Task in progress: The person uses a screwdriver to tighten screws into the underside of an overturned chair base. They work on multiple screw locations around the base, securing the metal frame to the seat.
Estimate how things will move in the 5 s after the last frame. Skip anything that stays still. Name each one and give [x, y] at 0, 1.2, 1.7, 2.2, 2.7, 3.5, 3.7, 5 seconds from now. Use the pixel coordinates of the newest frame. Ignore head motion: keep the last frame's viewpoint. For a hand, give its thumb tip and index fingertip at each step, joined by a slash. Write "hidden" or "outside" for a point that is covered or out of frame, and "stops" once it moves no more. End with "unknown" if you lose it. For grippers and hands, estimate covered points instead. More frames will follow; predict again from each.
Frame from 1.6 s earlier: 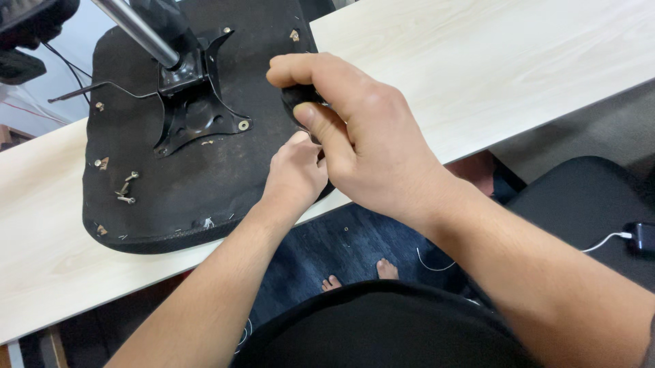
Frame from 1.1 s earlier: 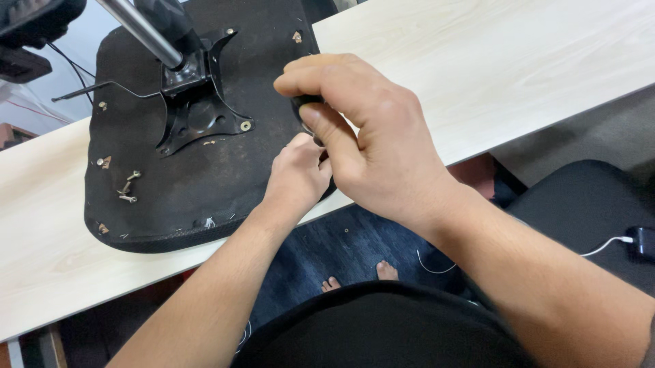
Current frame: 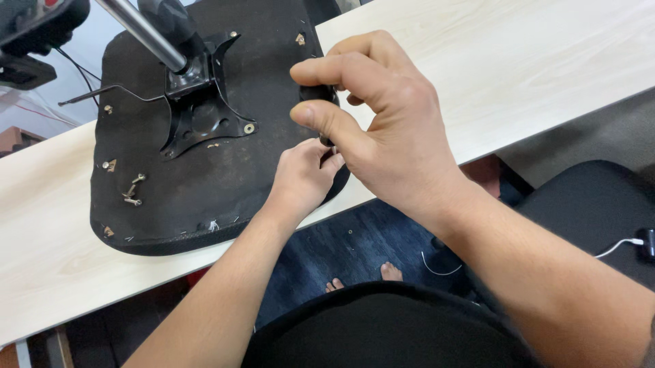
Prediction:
black-handled screwdriver: [318, 96] [326, 82] [318, 80] [316, 95] [315, 80] [306, 86] [308, 94] [311, 96]
left hand: [341, 154]/[336, 154] [185, 88]/[119, 15] [229, 93]/[188, 43] [335, 128]/[328, 105] [329, 128]/[323, 104] [338, 134]/[330, 115] [332, 141]/[326, 126] [330, 134]/[321, 121]
right hand: [307, 108]/[299, 76] [307, 84]/[301, 59] [310, 80]/[299, 55] [316, 78]/[301, 58] [314, 91]/[302, 59] [311, 90]/[292, 63] [301, 105]/[298, 68] [304, 111]/[290, 73]

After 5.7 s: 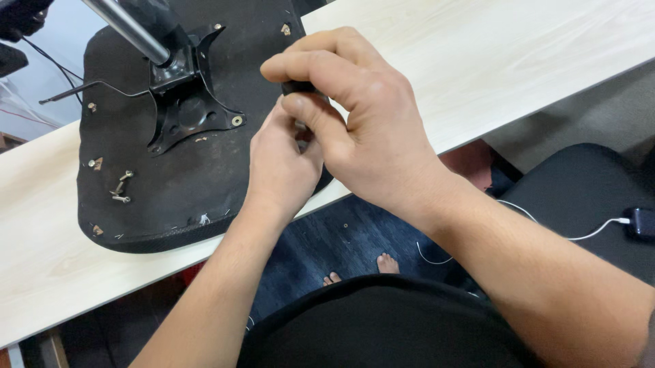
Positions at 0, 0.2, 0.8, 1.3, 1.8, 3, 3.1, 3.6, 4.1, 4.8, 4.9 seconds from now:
black-handled screwdriver: [300, 89] [300, 80] [299, 86] [311, 86] [314, 71] [307, 75] [304, 71] [298, 75] [298, 74] [296, 78] [310, 81]
right hand: [295, 96]/[275, 71] [296, 95]/[275, 59] [286, 99]/[274, 59] [292, 85]/[275, 66] [299, 81]/[284, 47] [296, 88]/[282, 54] [300, 78]/[282, 49] [299, 79]/[284, 50] [297, 83]/[279, 52] [300, 88]/[287, 48] [291, 94]/[288, 51]

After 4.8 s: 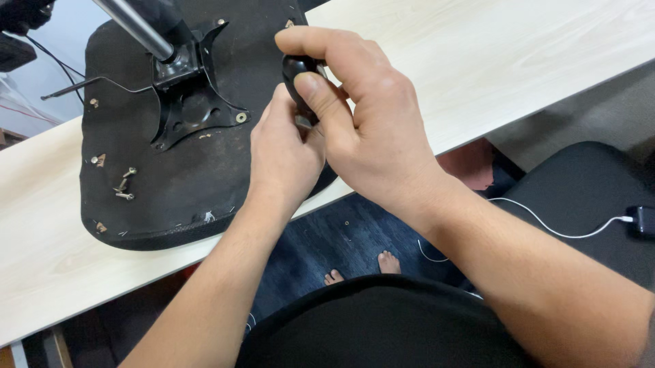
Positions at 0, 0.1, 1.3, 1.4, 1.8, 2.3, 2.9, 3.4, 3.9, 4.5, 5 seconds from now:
black-handled screwdriver: [297, 78] [311, 81] [317, 66] [311, 61] [306, 66] [308, 72] [308, 75] [307, 83] [306, 89] [309, 74] [309, 91]
left hand: [328, 117]/[312, 103] [330, 121]/[309, 106] [333, 121]/[319, 99] [332, 118]/[323, 97] [332, 120]/[320, 89] [331, 122]/[316, 95] [330, 123]/[322, 97] [334, 118]/[314, 97] [334, 120]/[317, 111] [335, 115]/[325, 96] [335, 124]/[319, 110]
right hand: [302, 87]/[289, 48] [293, 94]/[289, 50] [304, 66]/[292, 50] [308, 66]/[292, 42] [293, 77]/[281, 48] [295, 82]/[283, 57] [290, 82]/[282, 62] [288, 88]/[279, 74] [287, 91]/[275, 73] [307, 82]/[284, 57] [289, 96]/[275, 74]

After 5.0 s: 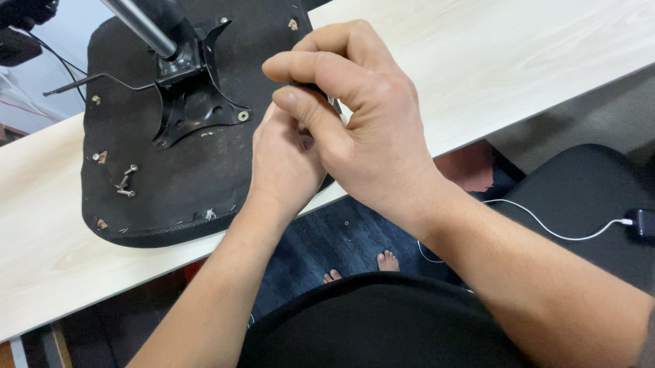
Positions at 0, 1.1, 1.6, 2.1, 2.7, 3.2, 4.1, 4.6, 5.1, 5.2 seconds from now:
black-handled screwdriver: [311, 90] [308, 75] [307, 63] [296, 58] [288, 74] [298, 81] [302, 78] [296, 82] stops
left hand: [336, 123]/[321, 109] [324, 120]/[318, 99] [313, 119]/[311, 88] [317, 119]/[312, 96] [317, 131]/[302, 107] [319, 134]/[309, 115] [323, 123]/[318, 99] [320, 124]/[315, 104] [324, 121]/[319, 97] [322, 123]/[311, 103]
right hand: [291, 94]/[277, 71] [294, 84]/[277, 57] [286, 79]/[284, 45] [300, 71]/[283, 34] [289, 87]/[276, 47] [291, 95]/[286, 56] [293, 85]/[287, 53] [288, 94]/[276, 57] [300, 88]/[273, 47] [295, 91]/[272, 50]

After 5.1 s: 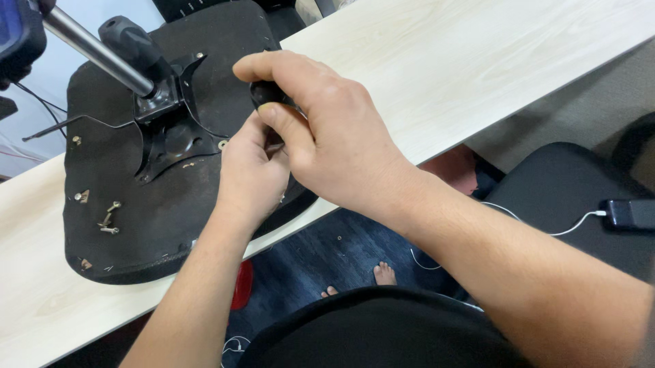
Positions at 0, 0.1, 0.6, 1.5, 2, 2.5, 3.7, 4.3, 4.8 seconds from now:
black-handled screwdriver: [267, 97] [266, 99] [271, 95] [274, 101] [273, 96] [273, 93] [247, 85] stops
right hand: [270, 106]/[241, 70] [265, 110]/[240, 73] [269, 106]/[247, 72] [270, 108]/[242, 81] [264, 105]/[246, 80] [260, 101]/[244, 76] [257, 88]/[233, 63] [254, 93]/[231, 72] [259, 89]/[235, 67]

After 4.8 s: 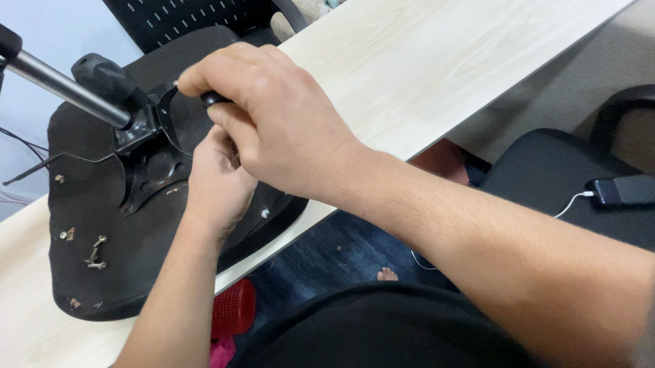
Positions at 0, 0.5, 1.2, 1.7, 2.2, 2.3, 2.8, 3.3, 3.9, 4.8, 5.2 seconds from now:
black-handled screwdriver: [213, 101] [215, 110] [216, 120] [214, 103] [231, 90] [236, 85] [239, 86] [229, 99] [219, 102] [230, 95] [225, 93]
left hand: [275, 146]/[267, 119] [271, 145]/[263, 128] [269, 147]/[264, 138] [269, 152]/[265, 130] [278, 150]/[270, 132] [280, 147]/[272, 132] [283, 145]/[268, 135] [275, 152]/[265, 135] [260, 153]/[254, 134] [296, 160]/[278, 156] [291, 157]/[273, 142]
right hand: [218, 105]/[191, 86] [212, 113]/[189, 101] [206, 127]/[189, 112] [219, 104]/[195, 89] [209, 100]/[208, 75] [211, 96]/[211, 71] [232, 91]/[220, 76] [212, 106]/[200, 93] [184, 105]/[166, 95] [192, 89]/[181, 111] [197, 84]/[194, 106]

